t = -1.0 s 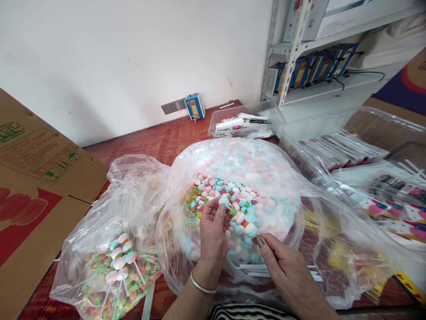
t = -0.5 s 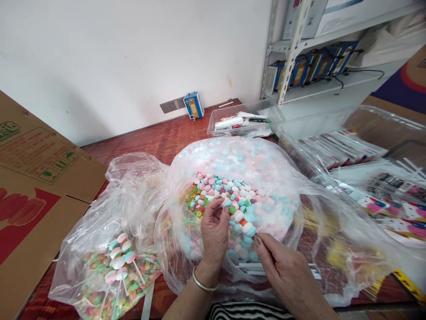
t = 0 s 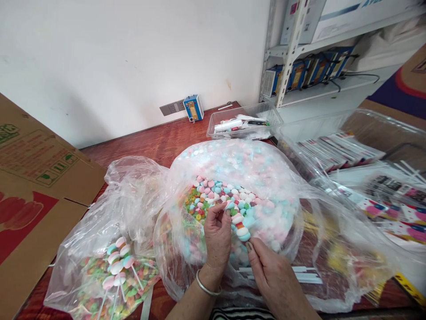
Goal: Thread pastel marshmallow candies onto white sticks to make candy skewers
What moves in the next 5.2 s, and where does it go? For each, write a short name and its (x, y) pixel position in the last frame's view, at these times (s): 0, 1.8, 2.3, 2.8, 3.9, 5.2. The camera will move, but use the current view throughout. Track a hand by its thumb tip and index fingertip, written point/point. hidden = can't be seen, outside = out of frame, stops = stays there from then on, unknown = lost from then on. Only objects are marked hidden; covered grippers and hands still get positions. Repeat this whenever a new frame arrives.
pastel marshmallow candy skewer: (239, 225) (230, 232) (107, 248) hidden (102, 269) (102, 269)
thin white stick: hidden hidden hidden hidden (247, 254) (262, 231)
left hand: (228, 211)/(226, 207) (220, 216)/(227, 218) (119, 242)/(109, 235) (133, 239)/(131, 229) (244, 255)/(249, 261) (209, 204)/(213, 203)

